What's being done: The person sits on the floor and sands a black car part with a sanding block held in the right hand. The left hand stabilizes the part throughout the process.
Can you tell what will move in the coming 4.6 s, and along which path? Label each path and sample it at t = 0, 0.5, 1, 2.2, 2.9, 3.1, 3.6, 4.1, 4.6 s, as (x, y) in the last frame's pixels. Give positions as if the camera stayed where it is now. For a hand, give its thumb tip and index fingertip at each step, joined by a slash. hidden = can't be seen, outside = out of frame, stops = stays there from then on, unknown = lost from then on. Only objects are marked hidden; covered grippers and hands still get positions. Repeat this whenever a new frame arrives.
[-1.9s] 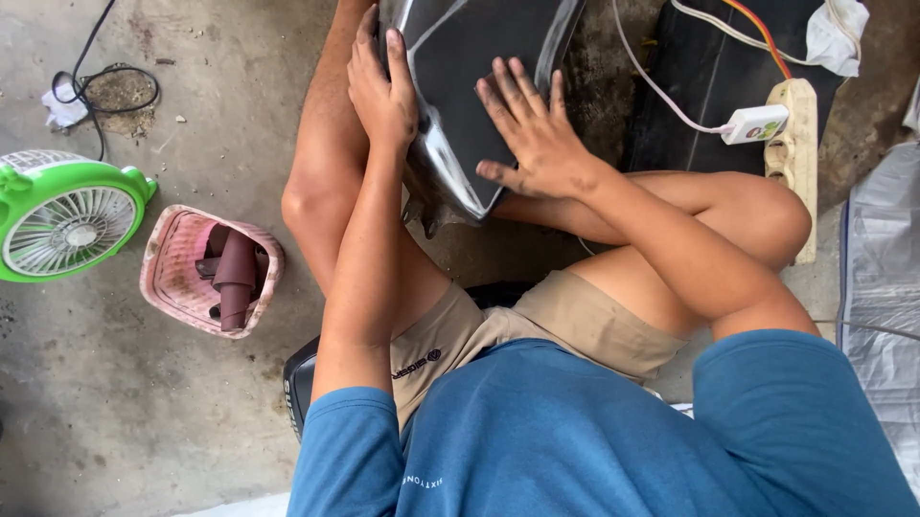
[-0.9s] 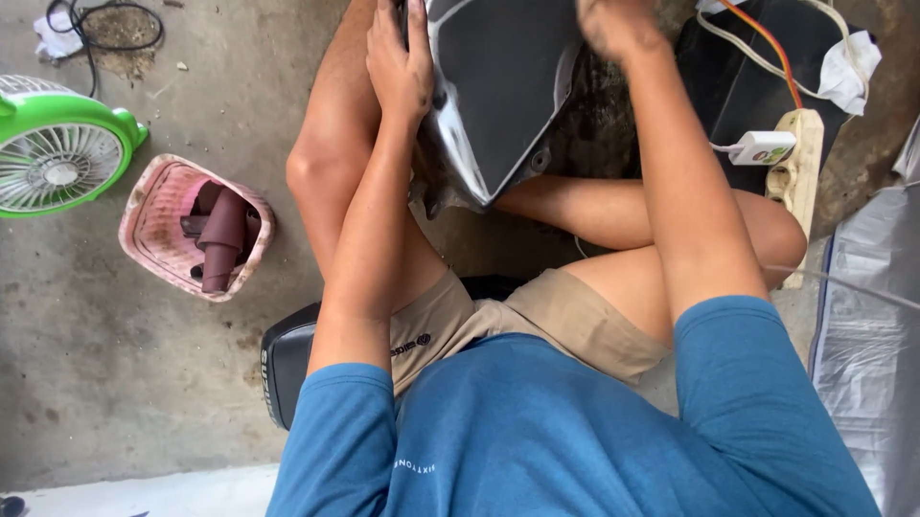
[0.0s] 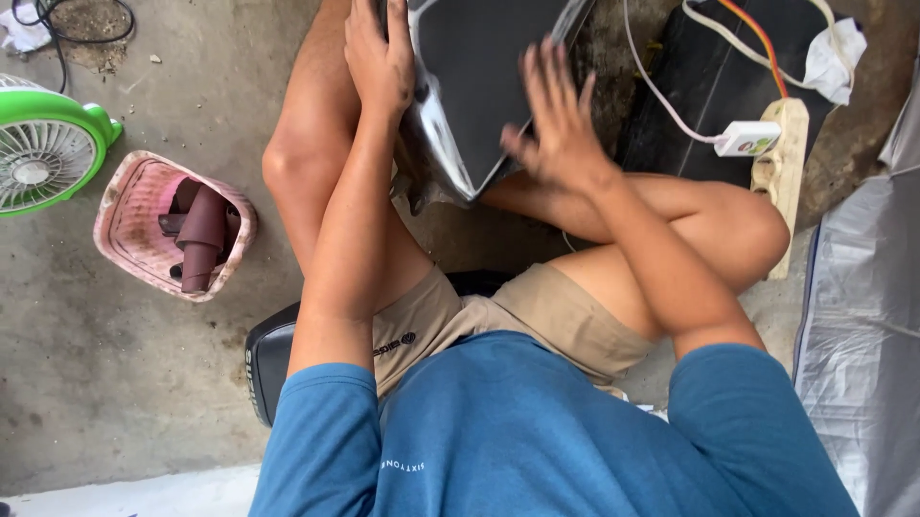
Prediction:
black metal fuel tank: (482, 65) (477, 55) (481, 47) (484, 23) (484, 33) (484, 25) (484, 30) (486, 22) (486, 19)
small maroon sandpaper piece: hidden (558, 12) (536, 58) (561, 25) outside (532, 74) (556, 19) (538, 45) (477, 117)
right hand: (499, 140)/(527, 55) (516, 64)/outside (497, 110)/(542, 27) (519, 59)/outside (513, 46)/outside (486, 119)/(543, 45) (512, 60)/(559, 3) (485, 95)/(540, 24) (448, 192)/(470, 91)

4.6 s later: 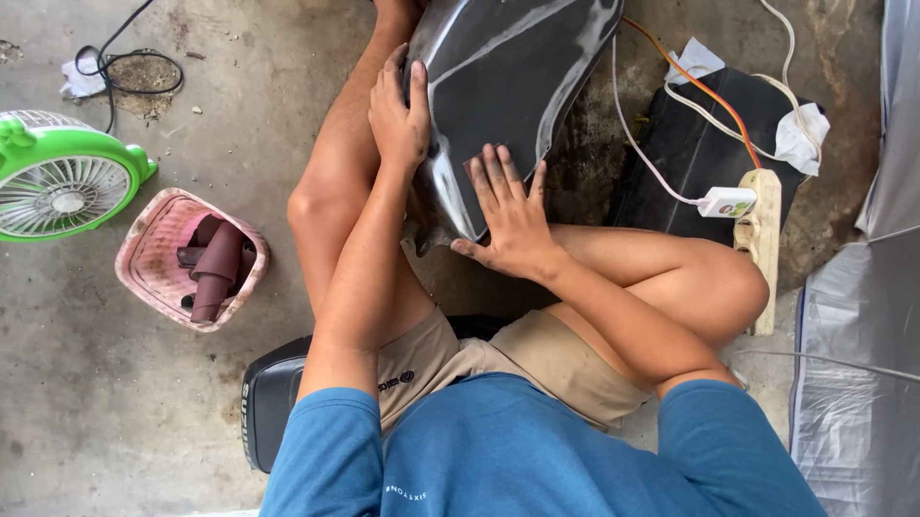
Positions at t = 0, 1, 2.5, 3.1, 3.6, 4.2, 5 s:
right hand: (457, 236)/(481, 150) (470, 192)/(488, 121) (463, 204)/(496, 122) (431, 272)/(432, 186) (433, 262)/(436, 179) (472, 185)/(496, 111) (437, 248)/(441, 172)

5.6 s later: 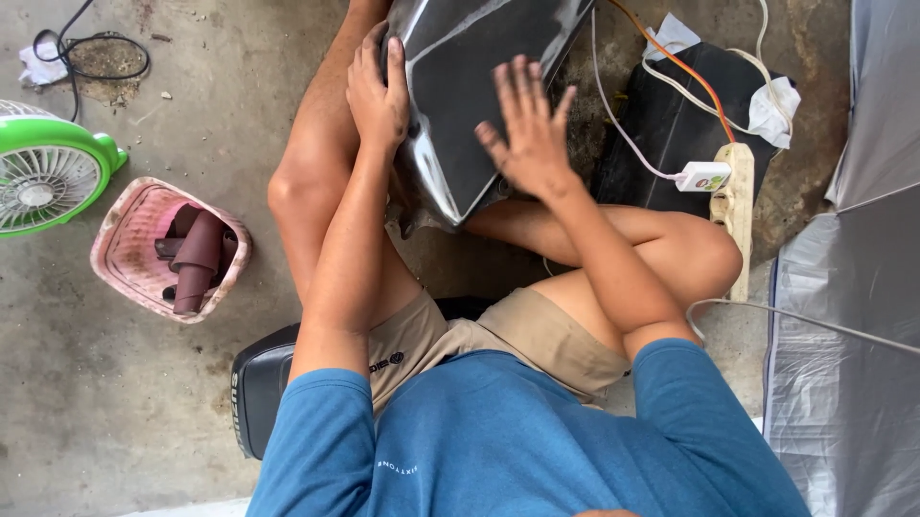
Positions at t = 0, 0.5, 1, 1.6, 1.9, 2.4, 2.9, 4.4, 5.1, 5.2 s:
black metal fuel tank: (474, 78) (477, 68) (477, 63) (480, 71) (480, 71) (480, 71) (475, 67) (467, 55) (467, 64) (460, 76)
small maroon sandpaper piece: hidden hidden hidden (493, 160) (468, 156) (457, 154) (447, 151) (439, 72) (457, 82) (456, 112)
left hand: (393, 45)/(386, 22) (392, 42)/(389, 20) (390, 42)/(384, 20) (509, 182)/(500, 125) (522, 193)/(499, 129) (539, 165)/(490, 100) (516, 190)/(476, 130) (511, 121)/(464, 58) (531, 134)/(487, 66) (527, 168)/(486, 100)
right hand: (462, 134)/(493, 73) (460, 157)/(476, 84) (456, 157)/(472, 85) (498, 146)/(484, 112) (551, 120)/(507, 106) (592, 120)/(541, 112) (570, 114)/(542, 108) (529, 118)/(525, 108) (529, 122)/(520, 120) (526, 117)/(520, 122)

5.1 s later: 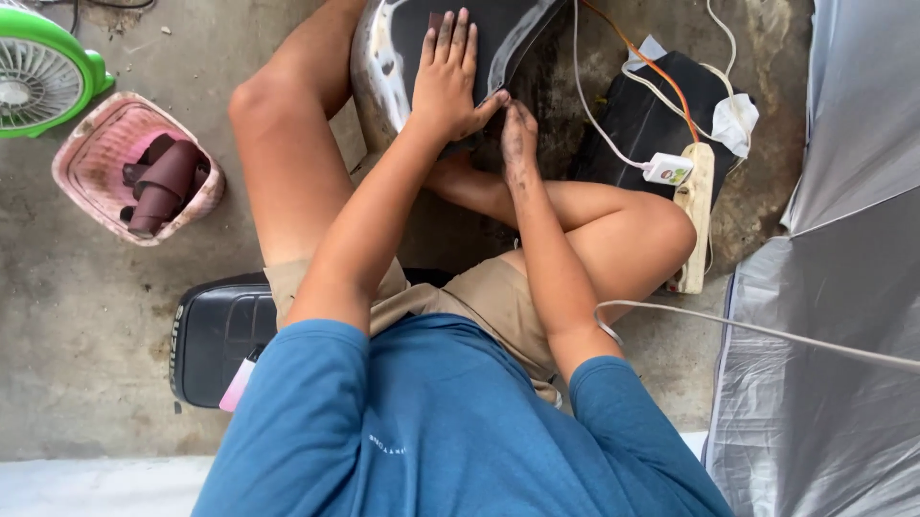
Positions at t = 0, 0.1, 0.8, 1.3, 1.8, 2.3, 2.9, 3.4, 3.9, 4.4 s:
black metal fuel tank: (457, 32) (449, 41) (449, 46) (450, 46) (458, 31) (460, 11) (462, 3) outside outside (456, 2)
small maroon sandpaper piece: (444, 32) (440, 58) (412, 72) (411, 49) (410, 25) (424, 37) (447, 42) (447, 53) (422, 92) (428, 104)
left hand: (507, 91)/(473, 23) (501, 121)/(469, 53) (484, 124)/(439, 56) (483, 92)/(431, 29) (482, 82)/(433, 17) (488, 94)/(453, 26) (501, 110)/(479, 39) (497, 120)/(477, 54) (464, 160)/(453, 92) (471, 166)/(459, 99)
right hand: (509, 94)/(501, 94) (506, 88)/(502, 96) (510, 79)/(498, 83) (520, 81)/(498, 82) (518, 84)/(495, 88) (500, 86)/(492, 93) (497, 84)/(487, 90) (493, 78)/(485, 82) stops

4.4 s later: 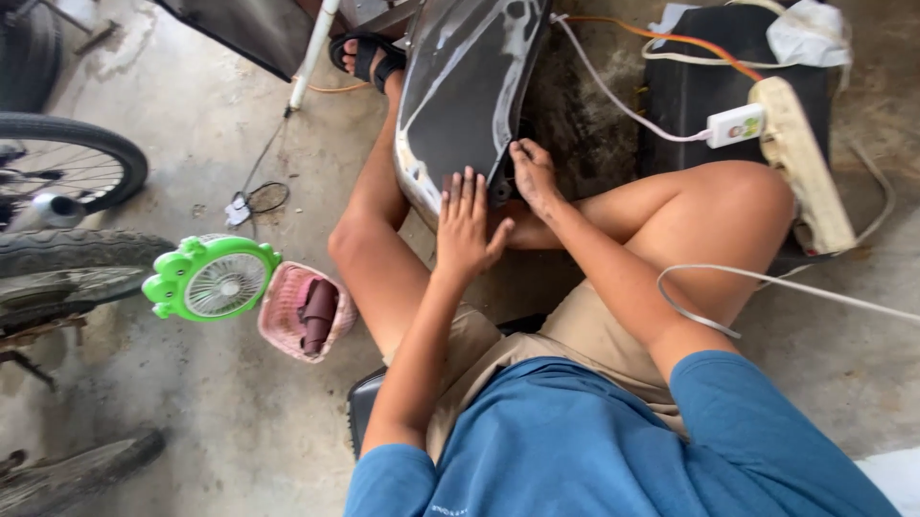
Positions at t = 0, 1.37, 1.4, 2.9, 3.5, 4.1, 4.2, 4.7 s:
small maroon sandpaper piece: (457, 191) (469, 168) (467, 170) (470, 182) (466, 177) (472, 151) (469, 179) (480, 122)
left hand: (513, 222)/(481, 175) (529, 195)/(494, 153) (527, 197)/(492, 155) (530, 207)/(496, 165) (525, 204)/(493, 162) (535, 176)/(500, 136) (529, 204)/(494, 163) (541, 149)/(507, 112)
right hand: (512, 141)/(513, 140) (528, 133)/(523, 141) (527, 133)/(522, 141) (525, 132)/(526, 131) (525, 131)/(531, 129) (522, 133)/(527, 128) (520, 132)/(529, 127) (531, 132)/(526, 132)

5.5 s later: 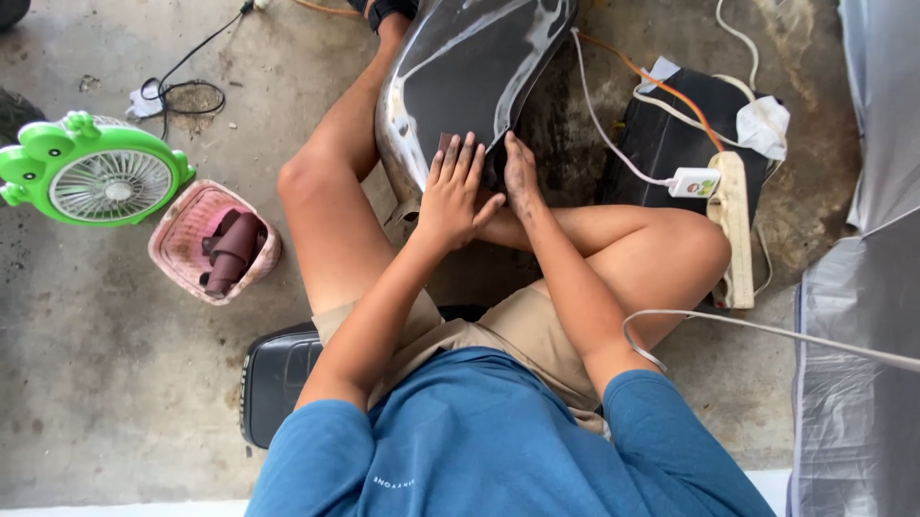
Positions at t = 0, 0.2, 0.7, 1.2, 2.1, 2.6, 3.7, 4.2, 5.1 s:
black metal fuel tank: (466, 78) (465, 80) (464, 84) (466, 87) (469, 80) (468, 80) (468, 82) (470, 80) (460, 101)
small maroon sandpaper piece: (453, 151) (451, 150) (443, 158) (435, 121) (440, 125) (442, 152) (446, 150) (446, 110) (444, 153)
left hand: (507, 200)/(485, 147) (504, 195)/(482, 142) (502, 201)/(474, 147) (499, 164)/(463, 113) (496, 165)/(468, 113) (503, 200)/(472, 144) (507, 198)/(473, 141) (506, 151)/(474, 101) (503, 199)/(477, 146)

